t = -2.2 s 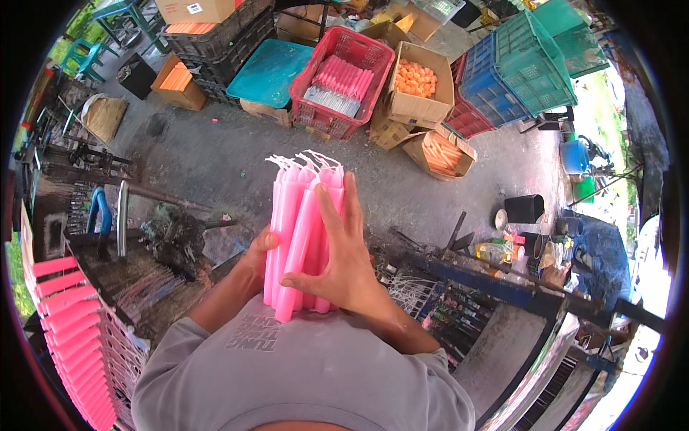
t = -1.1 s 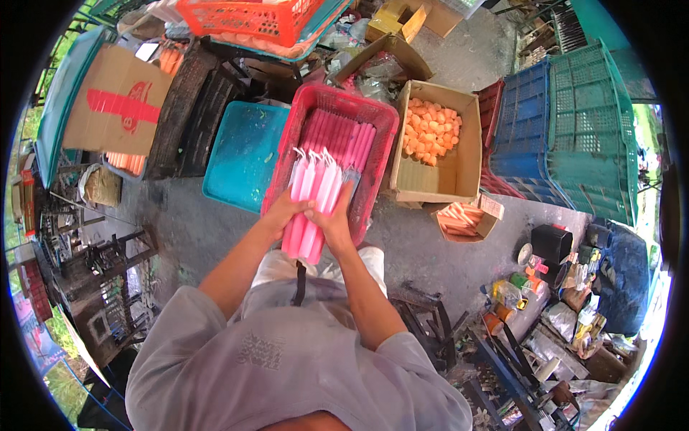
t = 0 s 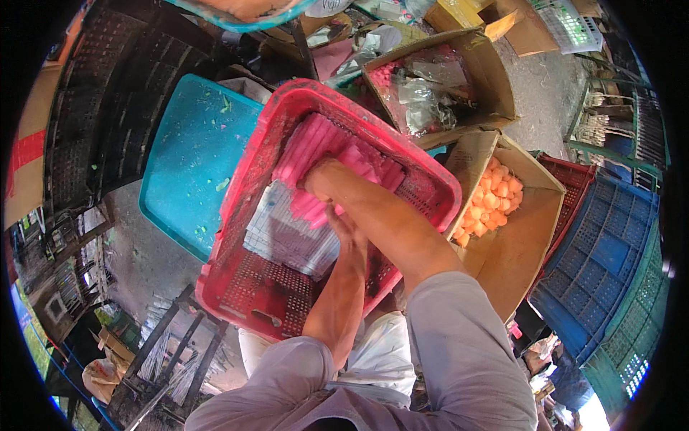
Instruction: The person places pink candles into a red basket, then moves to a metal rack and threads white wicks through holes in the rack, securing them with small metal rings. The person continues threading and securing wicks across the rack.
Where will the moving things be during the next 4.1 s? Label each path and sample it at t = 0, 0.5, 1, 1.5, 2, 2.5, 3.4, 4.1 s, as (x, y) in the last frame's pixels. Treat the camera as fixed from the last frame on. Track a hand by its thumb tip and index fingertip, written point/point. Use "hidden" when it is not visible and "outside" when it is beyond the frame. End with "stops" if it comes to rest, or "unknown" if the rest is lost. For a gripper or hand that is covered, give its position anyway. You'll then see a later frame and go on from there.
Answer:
bundle of pink candles: (312, 200) (333, 195) (334, 174) (330, 170) (331, 169) (333, 170) (337, 165) (306, 242)
left hand: (335, 198)/(346, 181) (305, 229)/(312, 230) (277, 186)/(297, 185) (268, 179)/(283, 180) (302, 185)/(275, 176) (296, 189)/(304, 199) (321, 182)/(310, 147) (268, 325)/(263, 296)
right hand: (320, 197)/(297, 184) (343, 197)/(324, 177) (320, 180)/(358, 166) (288, 181)/(292, 154) (321, 192)/(341, 161) (328, 196)/(352, 165) (337, 193)/(359, 162) (262, 330)/(265, 298)

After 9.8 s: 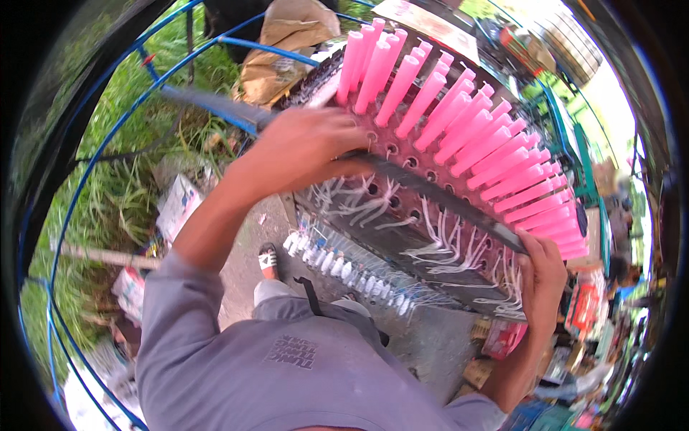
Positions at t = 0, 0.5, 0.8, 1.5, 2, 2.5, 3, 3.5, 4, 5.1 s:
long dark metal bar: (393, 172) (470, 169) (474, 176) (479, 193) (491, 204) (499, 207) stops
white wick string: hidden hidden hidden hidden (531, 279) (536, 281) (535, 310) (550, 299) (554, 287) (556, 269)
left hand: (355, 176)/(360, 146) (485, 191)/(480, 171) (489, 195)/(485, 176) (462, 177)/(465, 167) (496, 208)/(511, 195) (531, 275)/(535, 272) (539, 281)/(539, 278) (542, 306)/(538, 305) (542, 282)/(548, 281) (553, 255)/(554, 250)
right hand: (519, 253)/(522, 229) (561, 250)/(560, 238) (562, 254)/(563, 241) (533, 241)/(537, 235) (548, 264)/(552, 261) (537, 291)/(543, 283) (521, 340)/(522, 337) (534, 316)/(542, 315) (548, 289)/(549, 285) (544, 279)/(542, 275)

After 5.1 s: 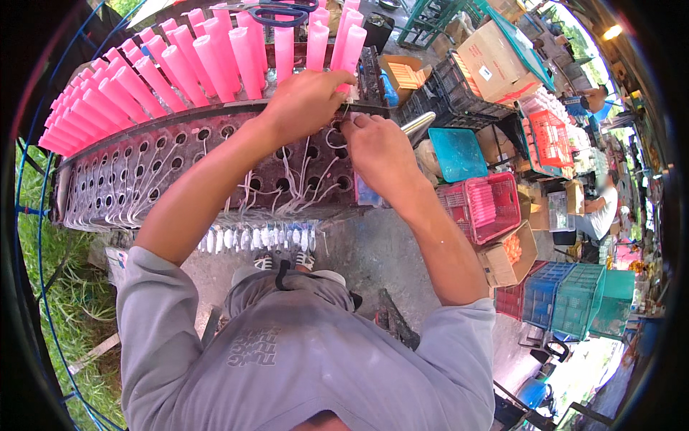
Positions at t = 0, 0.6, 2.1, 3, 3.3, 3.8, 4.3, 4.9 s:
white wick string: hidden (303, 150) (300, 141) (320, 137) (315, 134) (292, 155) (289, 149) (321, 95)
left hand: (339, 94)/(344, 87) (312, 134)/(313, 126) (287, 147)/(288, 139) (322, 144)/(319, 150) (306, 129)/(309, 139) (286, 151)/(288, 146) (280, 150)/(286, 140) (309, 85)/(310, 84)
right hand: (353, 137)/(351, 133) (295, 176)/(314, 171) (302, 147)/(302, 142) (330, 143)/(328, 131) (314, 160)/(328, 137) (300, 167)/(306, 161) (293, 153)/(301, 142) (336, 117)/(336, 111)

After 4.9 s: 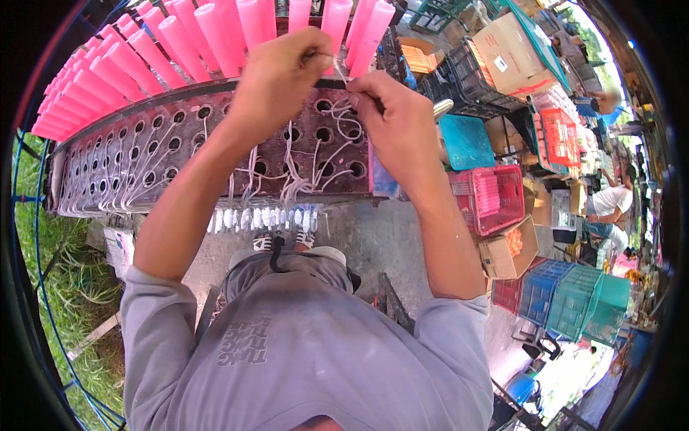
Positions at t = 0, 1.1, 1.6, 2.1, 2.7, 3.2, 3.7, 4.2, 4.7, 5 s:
white wick string: (340, 73) (331, 97) stops
white wick string: hidden (299, 157) (265, 159) (271, 108) (295, 82) (293, 92) stops
white wick string: hidden hidden hidden hidden hidden hidden (255, 163) (202, 229) (204, 167) (254, 119)
left hand: (327, 62)/(328, 61) (294, 117)/(299, 105) (285, 148)/(283, 153) (272, 112)/(267, 101) (295, 58)/(292, 51) (252, 121)/(267, 111) (250, 109)/(255, 102) (210, 226)/(208, 238) (205, 164)/(198, 159) (247, 120)/(246, 109)
right hand: (355, 99)/(355, 92) (314, 206)/(322, 206) (288, 173)/(292, 162) (287, 112)/(287, 106) (313, 103)/(305, 95) (309, 127)/(308, 118) (252, 221)/(265, 215) (223, 255)/(217, 249) (216, 166)/(220, 155) (269, 118)/(266, 115)

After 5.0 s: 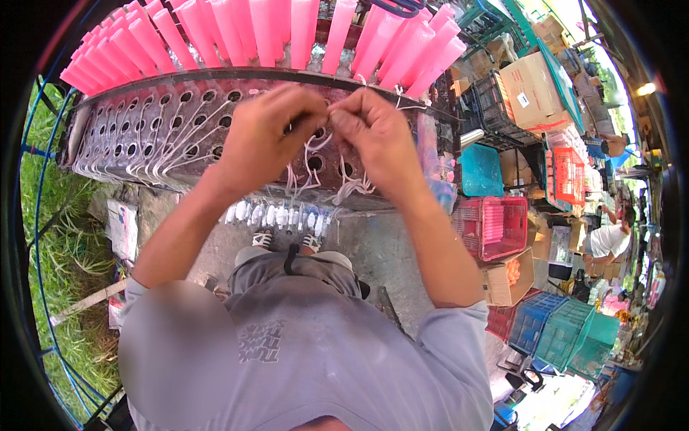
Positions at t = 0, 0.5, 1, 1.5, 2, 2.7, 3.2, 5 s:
white wick string: (327, 114) (328, 91) (337, 100) stops
white wick string: hidden hidden (287, 127) (218, 207) (207, 149) (297, 73) (296, 90) (296, 90)
white wick string: hidden hidden hidden hidden hidden (264, 145) (264, 145) (226, 142)
left hand: (317, 114)/(319, 103) (323, 72)/(324, 63) (280, 111)/(290, 99) (238, 194)/(239, 218) (214, 146)/(205, 142) (292, 49)/(291, 44) (256, 122)/(266, 113) (225, 152)/(227, 162)
right hand: (337, 116)/(333, 113) (345, 116)/(336, 105) (283, 157)/(297, 156) (239, 226)/(238, 220) (226, 141)/(234, 138) (313, 96)/(309, 88) (289, 134)/(301, 132) (230, 179)/(225, 170)

